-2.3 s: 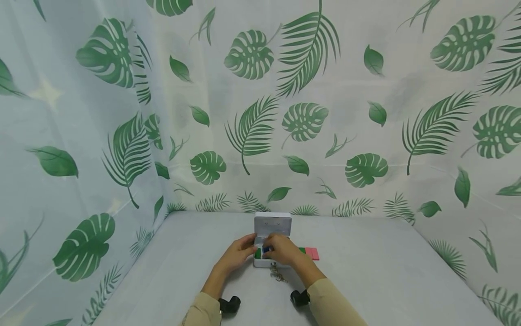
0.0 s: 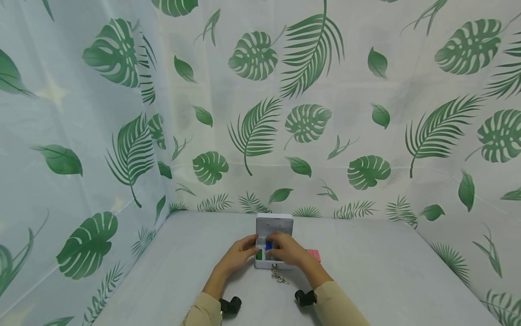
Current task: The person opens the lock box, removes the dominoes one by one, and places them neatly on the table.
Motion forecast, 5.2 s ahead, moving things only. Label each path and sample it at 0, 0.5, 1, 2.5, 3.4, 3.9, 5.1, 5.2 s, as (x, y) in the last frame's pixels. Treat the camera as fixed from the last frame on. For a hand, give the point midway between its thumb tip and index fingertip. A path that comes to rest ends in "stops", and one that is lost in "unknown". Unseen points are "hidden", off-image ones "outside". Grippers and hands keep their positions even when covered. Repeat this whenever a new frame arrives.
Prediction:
blue domino: (269, 245) (272, 242) (275, 241) (294, 238) (304, 240) (308, 242) (318, 247) (318, 248)
right hand: (274, 246) (277, 242) (280, 239) (299, 237) (309, 239) (313, 242) (323, 248) (324, 248)

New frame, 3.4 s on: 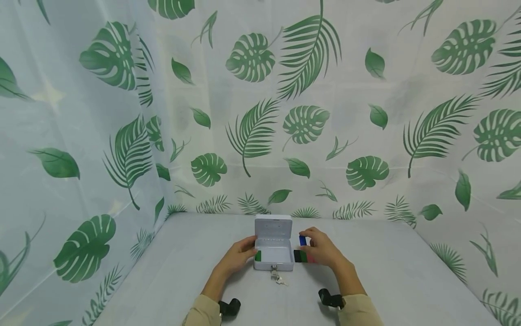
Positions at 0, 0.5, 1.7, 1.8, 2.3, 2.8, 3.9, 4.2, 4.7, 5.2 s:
blue domino: (303, 241) (307, 243) (317, 248) (317, 249) (320, 252) (320, 253) stops
right hand: (308, 240) (312, 243) (322, 249) (323, 249) (325, 251) (327, 253) stops

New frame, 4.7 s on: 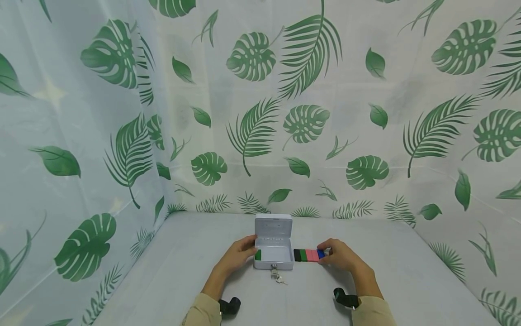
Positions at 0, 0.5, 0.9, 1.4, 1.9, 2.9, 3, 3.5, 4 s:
right hand: (326, 255) (326, 255) (325, 255) (325, 254) (324, 246) (311, 235) (309, 234) (302, 232) (295, 233)

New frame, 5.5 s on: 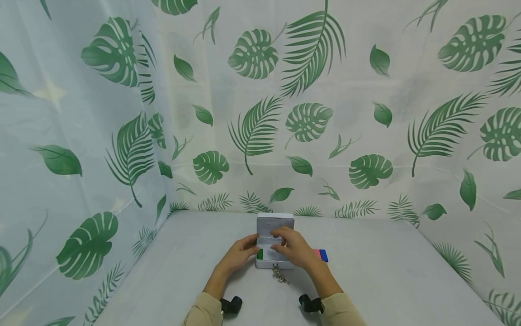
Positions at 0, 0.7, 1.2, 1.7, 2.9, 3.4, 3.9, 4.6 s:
right hand: (279, 240) (276, 244) (275, 246) (272, 248) (270, 250) stops

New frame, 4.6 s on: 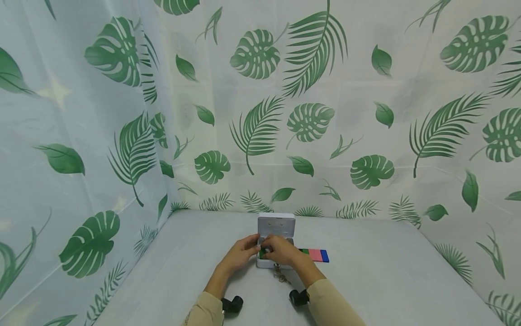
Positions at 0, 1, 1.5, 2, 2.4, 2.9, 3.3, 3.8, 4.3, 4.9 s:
green domino: (262, 254) (264, 251) (265, 251) (266, 250) (267, 247) (271, 243) (274, 242) (276, 242) (279, 242) (285, 240)
right hand: (270, 253) (270, 254) (270, 252) (271, 252) (273, 249) (276, 244) (279, 242) (282, 242) (284, 242) (289, 241)

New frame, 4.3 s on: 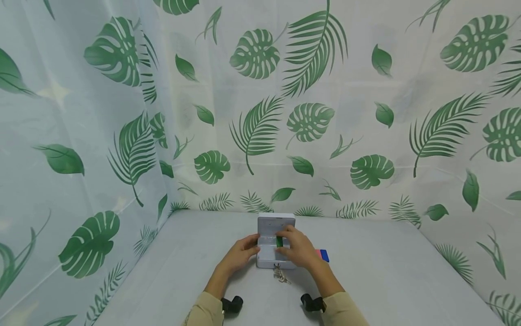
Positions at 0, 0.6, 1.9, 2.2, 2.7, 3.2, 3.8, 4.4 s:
green domino: (279, 242) (285, 240) (297, 239) (300, 239) (306, 239) (311, 240) (315, 245) (324, 249)
right hand: (284, 242) (289, 241) (302, 238) (305, 238) (311, 239) (315, 241) (320, 245) (330, 250)

